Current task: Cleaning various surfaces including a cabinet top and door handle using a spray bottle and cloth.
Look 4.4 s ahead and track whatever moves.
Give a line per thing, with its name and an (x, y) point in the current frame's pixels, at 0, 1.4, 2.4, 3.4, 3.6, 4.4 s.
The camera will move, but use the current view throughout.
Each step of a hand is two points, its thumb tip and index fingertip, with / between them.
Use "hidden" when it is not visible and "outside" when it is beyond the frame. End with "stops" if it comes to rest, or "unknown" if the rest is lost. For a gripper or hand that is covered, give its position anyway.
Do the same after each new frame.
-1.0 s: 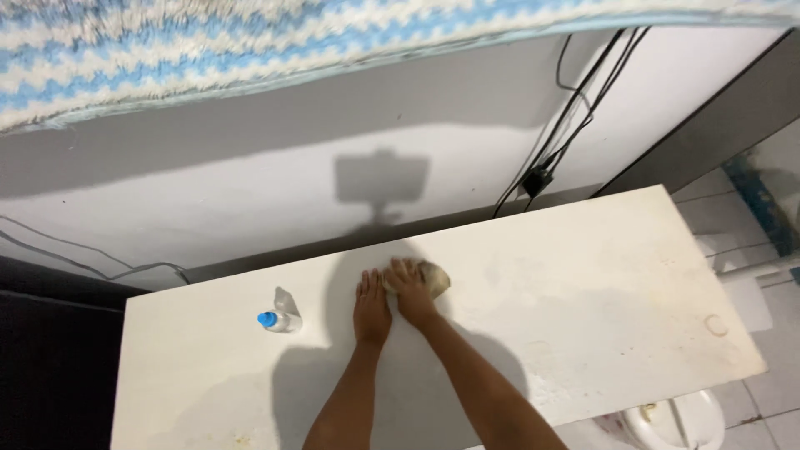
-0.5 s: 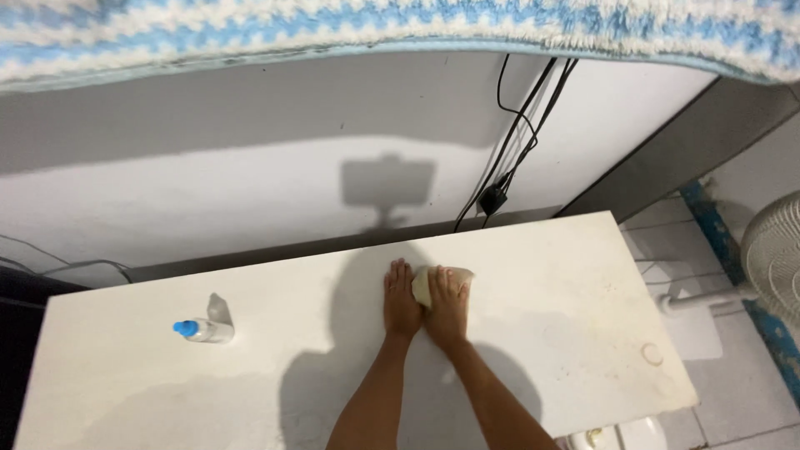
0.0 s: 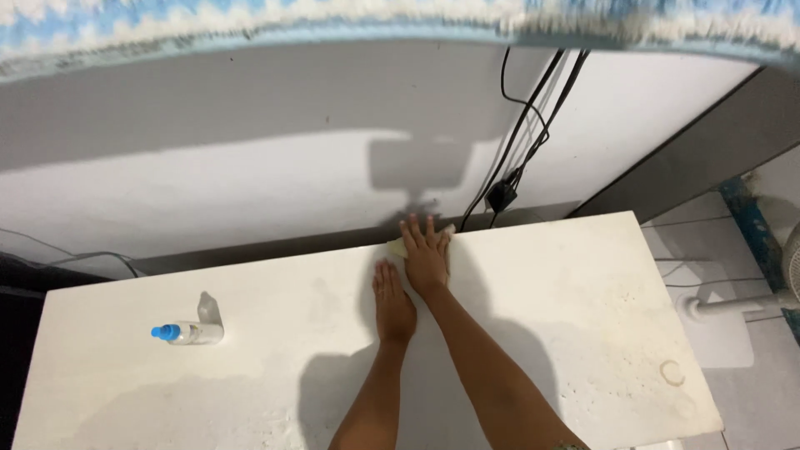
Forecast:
beige cleaning cloth: (418, 249) (449, 266) (442, 328) (429, 434) (442, 437) (465, 427)
left hand: (401, 286)/(392, 262) (403, 296)/(391, 266) (398, 332)/(399, 310) (392, 428)/(384, 395) (393, 435)/(385, 400) (436, 428)/(423, 393)
right hand: (408, 258)/(408, 223) (433, 265)/(436, 235) (409, 336)/(414, 310) outside/(398, 426) (454, 449)/(421, 423) (460, 440)/(449, 415)

